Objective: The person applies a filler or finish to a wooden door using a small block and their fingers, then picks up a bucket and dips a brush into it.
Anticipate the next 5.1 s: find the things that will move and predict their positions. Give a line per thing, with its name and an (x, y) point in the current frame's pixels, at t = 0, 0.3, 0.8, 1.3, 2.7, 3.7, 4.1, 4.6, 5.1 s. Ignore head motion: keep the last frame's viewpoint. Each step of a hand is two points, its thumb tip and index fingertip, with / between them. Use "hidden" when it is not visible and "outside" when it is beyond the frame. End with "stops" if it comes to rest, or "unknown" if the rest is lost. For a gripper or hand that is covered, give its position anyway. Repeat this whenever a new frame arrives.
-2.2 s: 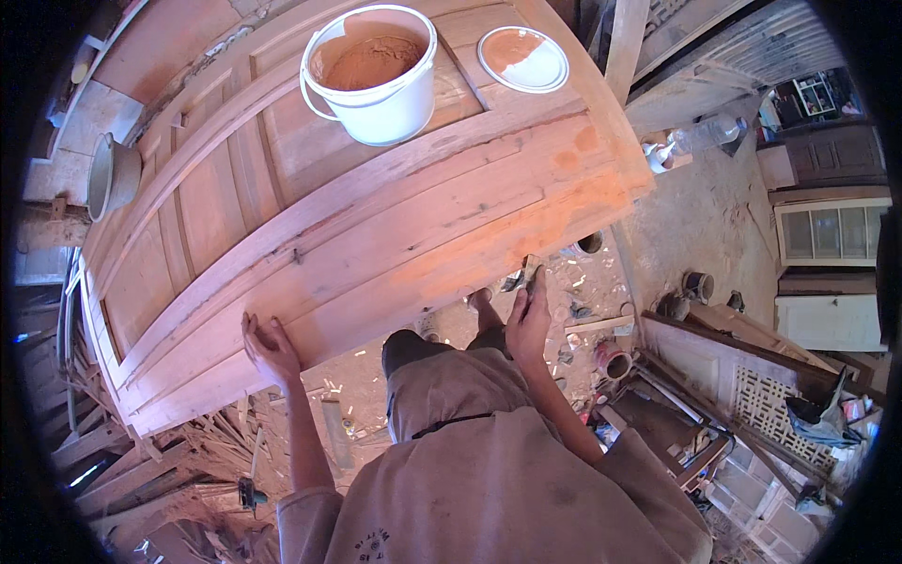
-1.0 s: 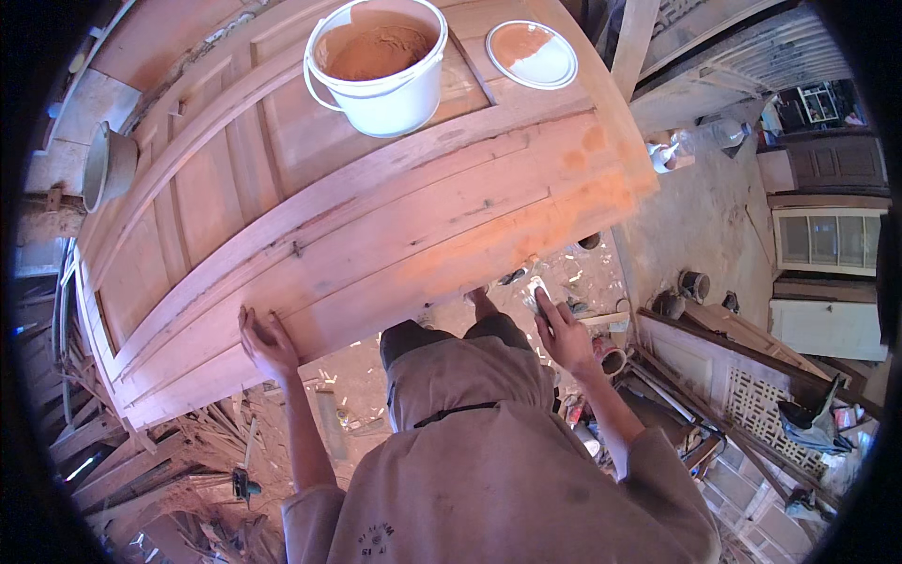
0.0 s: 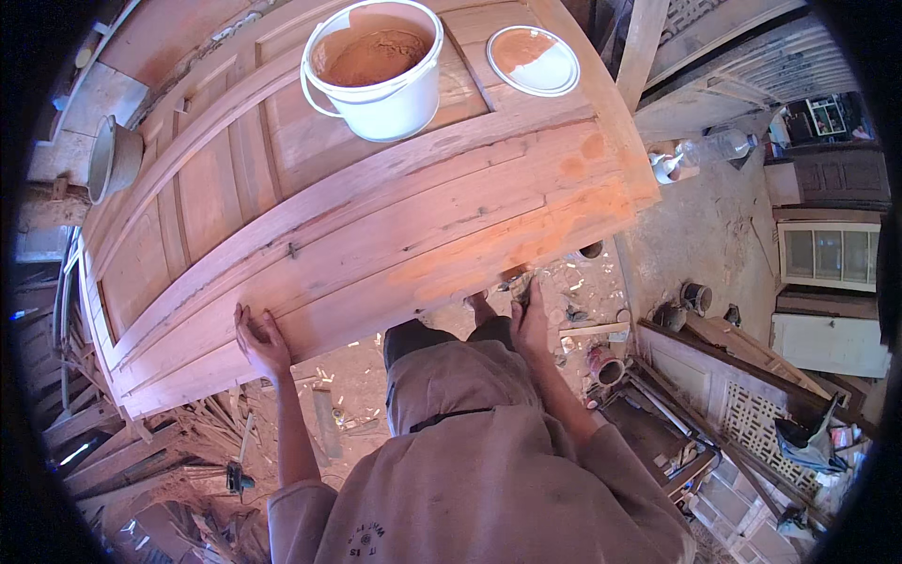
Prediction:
metal putty knife: (526, 293) (510, 283) (507, 284) (538, 309) (529, 296) (526, 292) (550, 291) (549, 267) (540, 269)
right hand: (512, 303)/(534, 277) (499, 286)/(523, 267) (497, 289)/(511, 266) (530, 322)/(542, 291) (521, 306)/(542, 280) (527, 301)/(528, 282) (545, 313)/(550, 283) (559, 287)/(555, 259) (542, 287)/(543, 265)

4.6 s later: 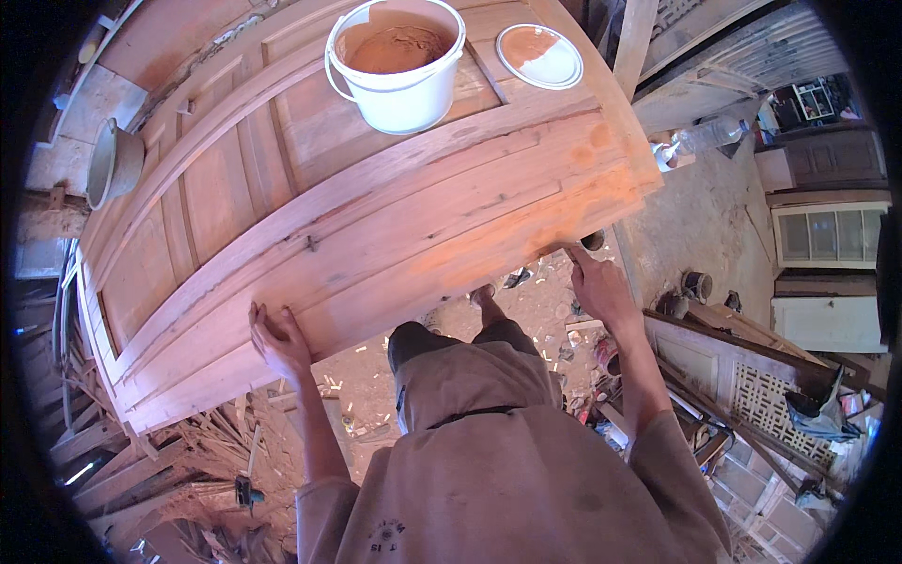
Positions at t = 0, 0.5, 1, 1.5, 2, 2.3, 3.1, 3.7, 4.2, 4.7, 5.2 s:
metal putty knife: (567, 251) (559, 253) (554, 255) (538, 273) (546, 297) (542, 282) (544, 275) (600, 162) (397, 57) (421, 27) (404, 47)
right hand: (577, 269)/(572, 243) (563, 269)/(560, 249) (553, 273)/(556, 251) (523, 287)/(550, 258) (530, 312)/(545, 284) (546, 305)/(536, 276) (537, 291)/(554, 259) (597, 176)/(599, 137) (405, 54)/(413, 60) (425, 25)/(429, 36) (404, 46)/(417, 49)

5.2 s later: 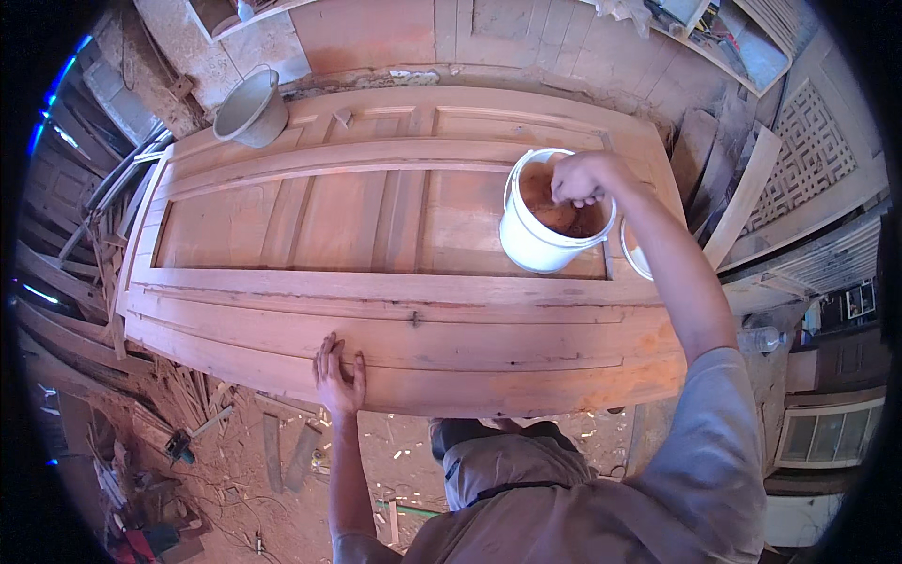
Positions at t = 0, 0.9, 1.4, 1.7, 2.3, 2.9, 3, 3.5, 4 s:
metal putty knife: (564, 199) (577, 188) (591, 180) (582, 192) (590, 191) (618, 423) (591, 428) (564, 415) (568, 422)
right hand: (565, 198)/(572, 205) (573, 181)/(580, 197) (594, 192)/(605, 184) (593, 200)/(602, 197) (605, 211)/(598, 188) (617, 431)/(613, 417) (585, 444)/(601, 423) (553, 422)/(575, 407) (574, 440)/(571, 416)

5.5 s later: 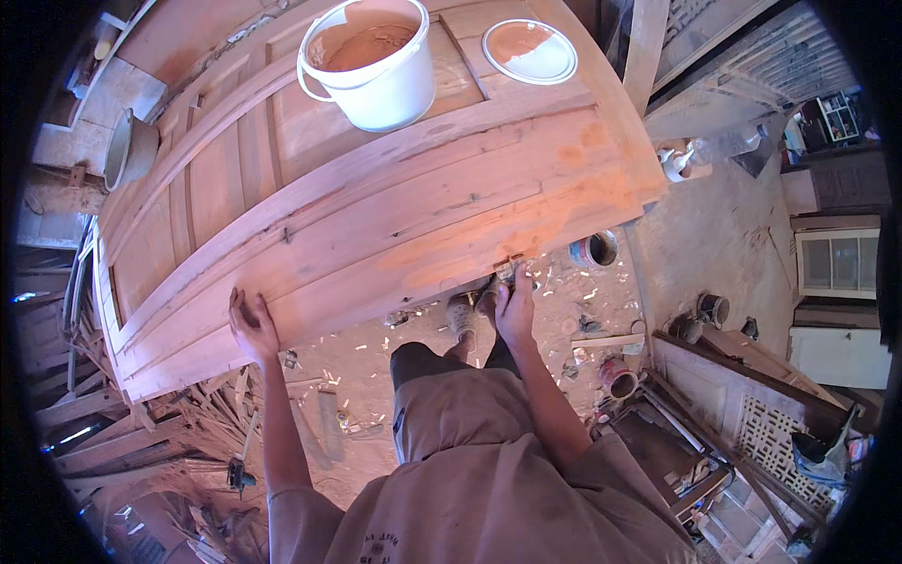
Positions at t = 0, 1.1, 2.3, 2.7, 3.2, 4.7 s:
metal putty knife: (509, 278) (535, 265) (545, 264) (529, 268) (590, 293) (413, 333)
right hand: (499, 284)/(522, 260) (539, 280)/(540, 251) (544, 266)/(557, 279) (532, 263)/(543, 283) (595, 282)/(583, 293) (420, 355)/(410, 318)

